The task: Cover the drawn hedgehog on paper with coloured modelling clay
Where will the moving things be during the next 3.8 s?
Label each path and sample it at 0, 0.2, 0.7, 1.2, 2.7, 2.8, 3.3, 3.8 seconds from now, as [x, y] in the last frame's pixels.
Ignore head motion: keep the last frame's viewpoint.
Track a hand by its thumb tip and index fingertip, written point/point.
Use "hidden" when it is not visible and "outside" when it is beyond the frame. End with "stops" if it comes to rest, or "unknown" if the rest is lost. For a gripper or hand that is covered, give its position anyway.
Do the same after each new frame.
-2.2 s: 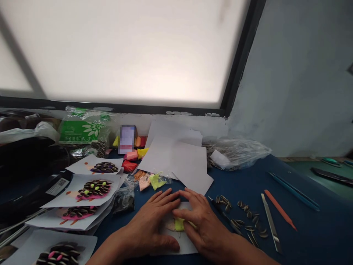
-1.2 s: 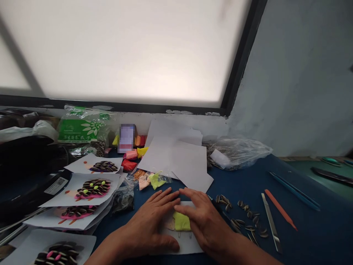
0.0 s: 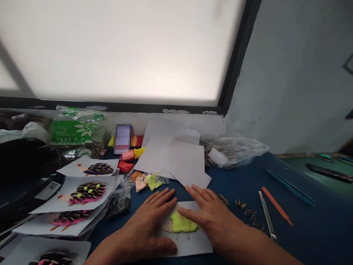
right hand: [202, 229]/[175, 210] [203, 247]/[174, 219] [196, 246]/[176, 216] [197, 247]/[178, 216] [207, 223]/[183, 211] [207, 219]/[184, 207] [214, 229]/[184, 212] [210, 223]/[183, 205]

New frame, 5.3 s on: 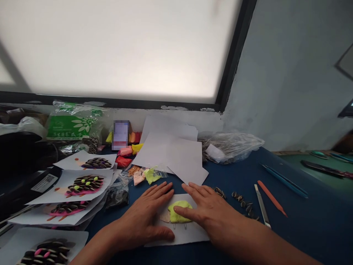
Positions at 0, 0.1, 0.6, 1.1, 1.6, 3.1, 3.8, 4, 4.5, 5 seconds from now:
right hand: [197, 225]/[172, 212] [196, 228]/[172, 216] [196, 234]/[173, 217] [192, 234]/[172, 214] [189, 226]/[171, 208] [178, 214]/[169, 203] [176, 217]/[168, 208] [176, 219]/[167, 209] [178, 215]/[170, 210] [183, 221]/[168, 219]

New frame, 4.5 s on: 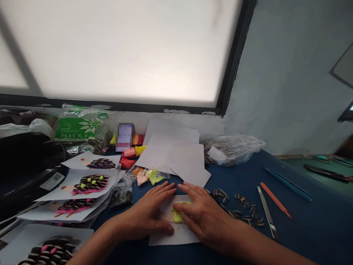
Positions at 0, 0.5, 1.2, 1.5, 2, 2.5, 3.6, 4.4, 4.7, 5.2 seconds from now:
left hand: [174, 232]/[177, 190] [172, 232]/[177, 191] [175, 232]/[181, 197] [175, 233]/[181, 198] [175, 234]/[182, 200] [175, 234]/[182, 201] [174, 234]/[181, 198] unknown
right hand: [181, 215]/[173, 210] [187, 221]/[172, 219] [188, 215]/[176, 216] [191, 217]/[175, 217] [189, 217]/[174, 217] [191, 221]/[174, 220] [189, 215]/[174, 213] [187, 213]/[174, 212] [195, 211]/[177, 204] [190, 221]/[177, 214]

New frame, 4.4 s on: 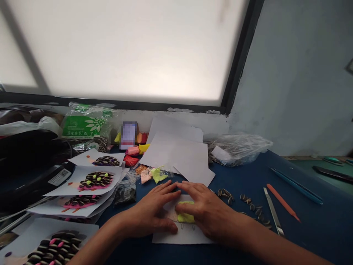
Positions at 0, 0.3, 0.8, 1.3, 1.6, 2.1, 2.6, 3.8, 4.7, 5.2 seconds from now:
right hand: [190, 213]/[178, 211] [199, 211]/[181, 204] [194, 221]/[180, 214] [195, 218]/[179, 210] [193, 222]/[176, 209] [191, 226]/[175, 217] [191, 229]/[176, 222] [193, 221]/[177, 218] [201, 214]/[186, 211] [189, 224]/[183, 214]

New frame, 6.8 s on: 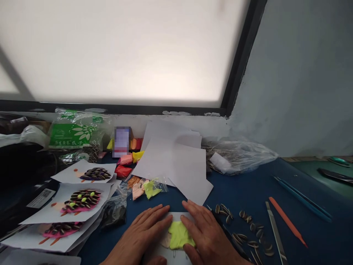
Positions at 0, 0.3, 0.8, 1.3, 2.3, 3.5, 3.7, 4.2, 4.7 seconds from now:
hedgehog drawing paper with yellow-green clay: [178, 241] [178, 241] [178, 241] [178, 241] [178, 241] [179, 242] [177, 236] [176, 230] [175, 228]
left hand: [165, 264]/[176, 219] [169, 258]/[177, 221] [170, 259]/[176, 223] [170, 258]/[175, 219] [168, 255]/[174, 214] [171, 264]/[173, 213] [172, 254]/[174, 208] [173, 249]/[178, 207] [175, 254]/[178, 207]
right hand: [182, 243]/[179, 218] [183, 242]/[177, 221] [181, 247]/[176, 229] [182, 243]/[176, 224] [196, 233]/[183, 217] [197, 214]/[193, 218] [191, 208]/[188, 213] [190, 204]/[185, 207] [187, 234]/[182, 220]

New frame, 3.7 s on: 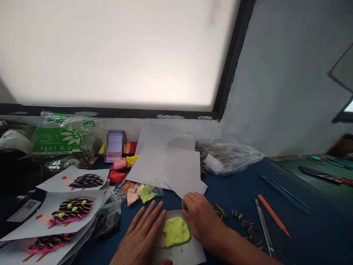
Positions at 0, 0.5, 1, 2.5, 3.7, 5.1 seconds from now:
hedgehog drawing paper with yellow-green clay: [173, 239] [173, 232] stops
left hand: [169, 256]/[170, 210] [169, 251]/[174, 209] [172, 256]/[174, 209] [172, 255]/[172, 206] [174, 253]/[180, 218] [175, 254]/[181, 217]
right hand: [186, 209]/[184, 214] [186, 205]/[181, 209] [183, 235]/[178, 222] [179, 238]/[177, 215] [180, 234]/[179, 215] [182, 237]/[181, 217]

